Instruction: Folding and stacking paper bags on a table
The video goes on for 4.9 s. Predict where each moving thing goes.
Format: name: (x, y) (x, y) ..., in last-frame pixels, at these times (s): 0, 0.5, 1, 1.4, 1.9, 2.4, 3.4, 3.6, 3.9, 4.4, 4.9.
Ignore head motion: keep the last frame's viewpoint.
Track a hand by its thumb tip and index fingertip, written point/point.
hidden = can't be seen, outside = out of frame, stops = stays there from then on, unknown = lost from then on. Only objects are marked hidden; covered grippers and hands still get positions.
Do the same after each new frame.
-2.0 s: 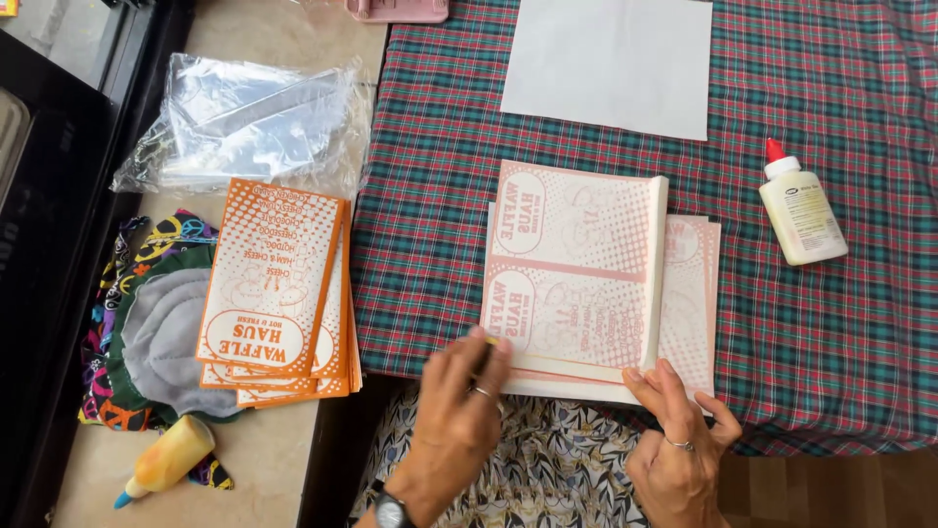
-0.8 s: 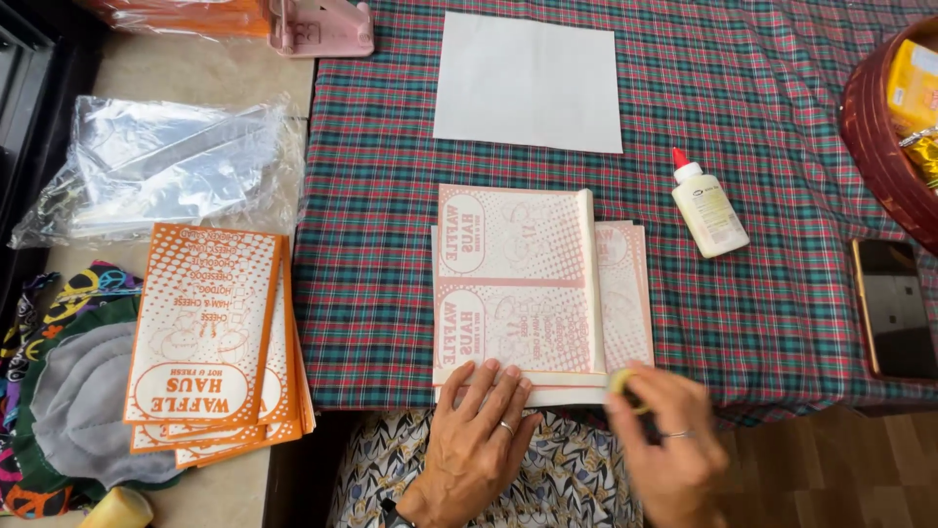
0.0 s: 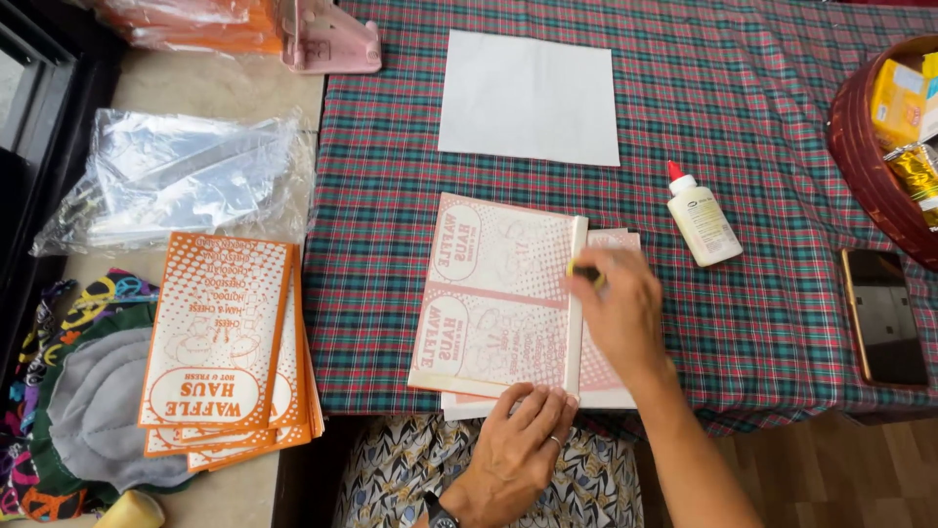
orange and white Waffle Haus paper bag: (501, 298) (496, 301) (511, 343) (510, 393) (525, 402) (528, 428) (596, 294) (546, 304) (542, 312) stops
small round yellow and black cap: (586, 273) (690, 306) stops
left hand: (559, 421)/(574, 398) (562, 414)/(573, 396) (588, 421)/(587, 397) (573, 374)/(589, 338) (554, 354)/(556, 353) (560, 372)/(546, 370) (578, 368)/(592, 358) (518, 397)/(525, 385) (506, 402)/(515, 384) (521, 399)/(516, 390) (509, 372)/(521, 358)
right hand: (561, 284)/(574, 264) (670, 299)/(677, 291) (602, 357)/(604, 334) (594, 401)/(590, 379) (597, 446)/(612, 421) (631, 439)/(630, 431) (679, 368)/(680, 372) (590, 390)/(591, 381) (584, 393)/(571, 379) (582, 391)/(570, 380) (611, 378)/(599, 361)

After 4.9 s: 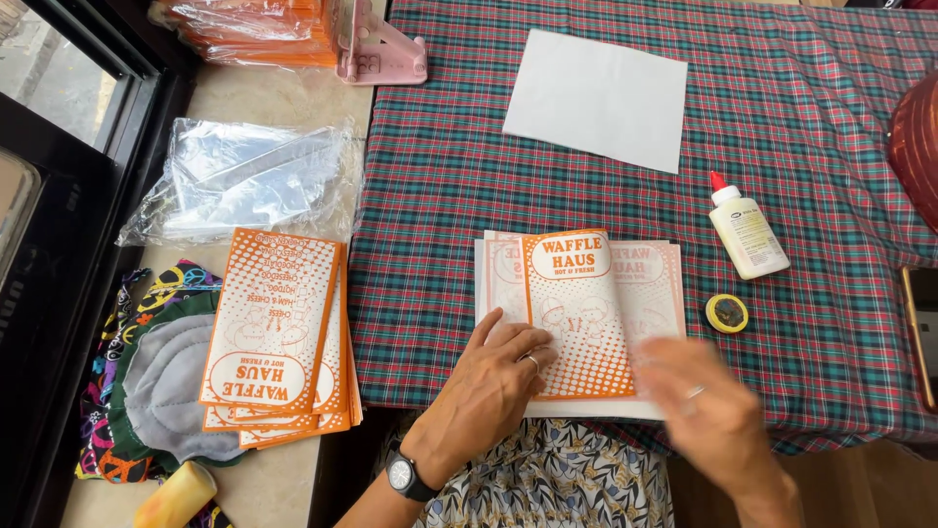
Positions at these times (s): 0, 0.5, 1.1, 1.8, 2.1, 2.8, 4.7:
orange and white Waffle Haus paper bag: (577, 314) (578, 314) (578, 316) (576, 312) (568, 310) (570, 313) (343, 315)
small round yellow and black cap: (725, 312) (679, 346) (597, 389) (608, 259) (596, 304) (613, 385) (818, 332)
left hand: (543, 372)/(555, 359) (537, 373)/(554, 362) (541, 379)/(565, 373) (538, 379)/(572, 373) (531, 365)/(548, 323) (537, 374)/(554, 342) (273, 261)/(240, 209)
right hand: (646, 383)/(635, 366) (668, 366)/(680, 323) (575, 404)/(587, 375) (589, 271)/(603, 246) (578, 315)/(590, 291) (600, 405)/(615, 371) (794, 339)/(810, 315)

